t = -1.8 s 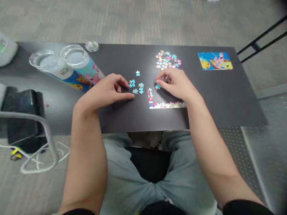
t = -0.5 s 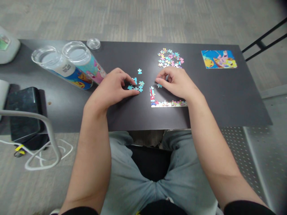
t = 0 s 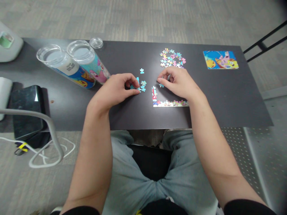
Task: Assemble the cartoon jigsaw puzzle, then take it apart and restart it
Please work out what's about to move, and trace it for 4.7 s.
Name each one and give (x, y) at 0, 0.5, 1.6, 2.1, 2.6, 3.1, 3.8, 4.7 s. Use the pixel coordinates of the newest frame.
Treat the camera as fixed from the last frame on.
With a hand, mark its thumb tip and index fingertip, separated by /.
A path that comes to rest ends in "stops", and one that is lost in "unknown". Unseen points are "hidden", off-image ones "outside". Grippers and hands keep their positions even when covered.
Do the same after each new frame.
turquoise corner puzzle piece: (139, 90) (148, 87) (153, 86) stops
left hand: (140, 93)/(137, 90) (151, 90)/(145, 84) (149, 92)/(150, 81) (151, 91)/(151, 83) (148, 88)/(150, 82) (136, 78)/(139, 70) (143, 80)/(146, 75) (143, 78)/(144, 73)
right hand: (154, 82)/(158, 82) (147, 83)/(151, 80) (154, 85)/(154, 84) (163, 88)/(162, 83) (162, 86)/(163, 84) (162, 80)/(162, 79) (160, 83)/(158, 81) (159, 83)/(158, 81)

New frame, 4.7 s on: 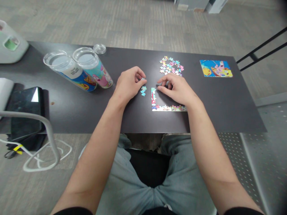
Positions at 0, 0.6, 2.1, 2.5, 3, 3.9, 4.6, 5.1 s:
pale turquoise edge puzzle piece: (144, 79) (160, 77) (156, 89) stops
blue edge puzzle piece: hidden hidden hidden hidden hidden (137, 84) (141, 81) (159, 82)
left hand: (143, 83)/(144, 78) (163, 83)/(153, 80) (150, 93)/(152, 89) (151, 93)/(153, 89) (151, 92)/(153, 89) (136, 88)/(135, 85) (142, 84)/(138, 81) (159, 86)/(155, 84)
right hand: (159, 89)/(157, 86) (153, 80)/(158, 82) (157, 90)/(156, 89) (163, 92)/(163, 89) (158, 92)/(160, 92) (162, 83)/(164, 83) (161, 83)/(163, 82) (154, 81)/(160, 81)

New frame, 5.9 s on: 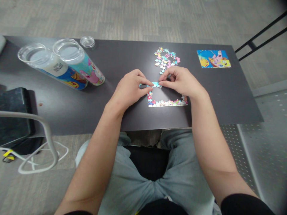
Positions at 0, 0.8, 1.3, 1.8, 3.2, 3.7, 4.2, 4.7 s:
sky-blue edge puzzle piece: hidden hidden (133, 82) (135, 80) (167, 81) (167, 85) stops
turquoise edge puzzle piece: (129, 88) (129, 88) (129, 88) (129, 88) (130, 88) (139, 84) (145, 80) (155, 77)
left hand: (150, 90)/(152, 88) (149, 88)/(152, 87) (133, 83)/(130, 80) (138, 82)/(132, 79) (133, 93)/(130, 87) (138, 87)/(138, 84) (145, 79)/(144, 77) (160, 73)/(150, 76)
right hand: (156, 85)/(160, 83) (155, 85)/(160, 83) (156, 81)/(161, 79) (154, 79)/(159, 79) (164, 82)/(168, 78) (163, 81)/(168, 78) (153, 80)/(157, 76) (150, 81)/(156, 76)

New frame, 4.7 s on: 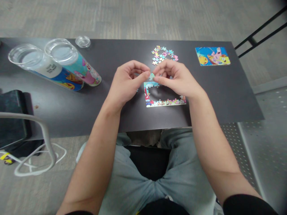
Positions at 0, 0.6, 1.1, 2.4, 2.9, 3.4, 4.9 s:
turquoise edge puzzle piece: (152, 76) (160, 81) stops
left hand: (157, 72)/(147, 75) (151, 85)/(149, 82) (150, 88)/(151, 85) (150, 88)/(151, 85) (150, 87)/(150, 84) (149, 86)/(150, 84) (141, 83)/(135, 81)
right hand: (146, 81)/(153, 76) (156, 81)/(160, 79) (160, 85)/(161, 83) (163, 88)/(167, 81) (162, 90)/(165, 83) (163, 90)/(165, 83) (155, 78)/(160, 77)

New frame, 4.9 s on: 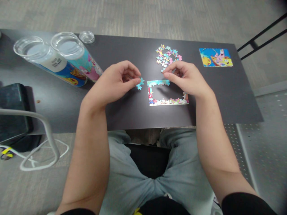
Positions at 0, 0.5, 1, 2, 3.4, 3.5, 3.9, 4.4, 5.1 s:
teal edge puzzle piece: (142, 81) (165, 78) (172, 79) (172, 82) stops
light blue edge puzzle piece: (139, 87) hidden hidden (139, 86) (177, 80) (177, 81) (175, 82) (174, 82) (178, 81)
left hand: (145, 81)/(139, 79) (168, 73)/(162, 70) (161, 87)/(165, 85) (143, 88)/(137, 81) (165, 85)/(168, 86) (166, 85)/(168, 86) (167, 88)/(171, 86) (168, 89)/(171, 87) (178, 96)/(179, 88)
right hand: (159, 76)/(164, 76) (160, 79)/(163, 74) (169, 81)/(172, 79) (173, 71)/(176, 73) (172, 81)/(176, 79) (171, 82)/(176, 80) (171, 84)/(174, 81) (172, 85)/(175, 81) (174, 85)/(180, 82)

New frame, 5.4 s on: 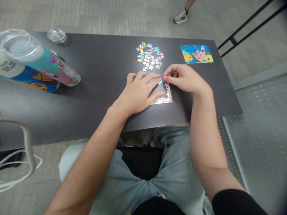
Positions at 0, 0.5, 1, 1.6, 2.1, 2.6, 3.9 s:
left hand: (162, 93)/(164, 84) (173, 102)/(170, 106) (193, 190)/(188, 180) (190, 177)/(183, 172) (195, 181)/(191, 182) (186, 130)/(186, 123) (191, 167)/(198, 168)
right hand: (158, 83)/(164, 80) (160, 82)/(165, 81) (156, 65)/(161, 63) (154, 73)/(161, 68) (154, 74)/(156, 70) (152, 75)/(153, 70) (143, 73)/(147, 71)

